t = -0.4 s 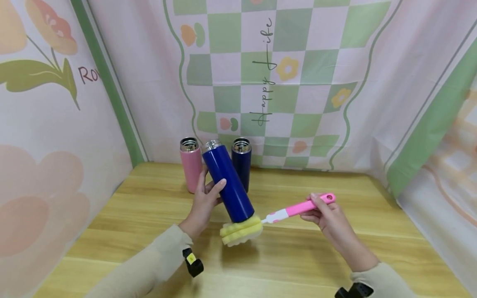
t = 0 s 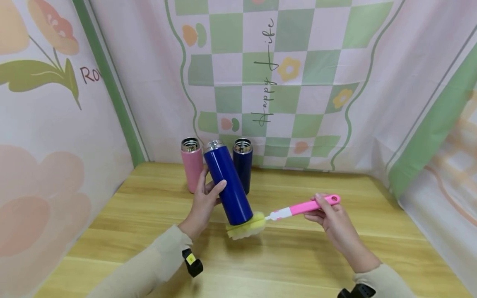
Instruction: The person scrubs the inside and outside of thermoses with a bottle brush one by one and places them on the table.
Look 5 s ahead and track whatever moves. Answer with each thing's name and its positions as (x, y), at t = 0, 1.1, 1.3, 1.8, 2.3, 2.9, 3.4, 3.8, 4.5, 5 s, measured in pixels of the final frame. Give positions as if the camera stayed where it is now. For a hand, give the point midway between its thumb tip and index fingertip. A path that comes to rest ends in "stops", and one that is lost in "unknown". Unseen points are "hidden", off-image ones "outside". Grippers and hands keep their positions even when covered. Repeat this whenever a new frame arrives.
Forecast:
glossy royal blue thermos: (228, 184) (226, 185) (225, 183) (230, 187) (233, 189) (235, 186) (248, 184) (267, 180) (280, 170) (282, 169)
bottle brush with pink handle and yellow sponge: (282, 214) (285, 218) (279, 219) (276, 220) (289, 215) (294, 217) (297, 222) (307, 221) (320, 220) (322, 218)
left hand: (225, 171) (224, 173) (224, 173) (228, 174) (232, 175) (237, 175) (250, 174) (272, 171) (288, 165) (290, 164)
right hand: (323, 199) (329, 201) (322, 203) (317, 203) (330, 200) (336, 201) (337, 203) (347, 203) (362, 206) (364, 205)

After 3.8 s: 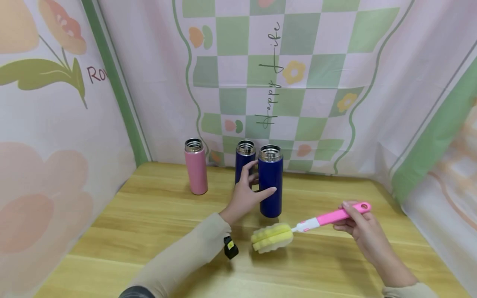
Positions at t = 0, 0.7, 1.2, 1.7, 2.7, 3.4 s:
glossy royal blue thermos: (271, 182) (283, 172) stops
bottle brush with pink handle and yellow sponge: (309, 224) (322, 224) (325, 222) (331, 218) (344, 207) (341, 207)
left hand: (275, 174) (292, 167) (293, 167) (295, 167) (292, 173) (289, 186)
right hand: (350, 207) (366, 210) (368, 210) (375, 208) (382, 204) (360, 218)

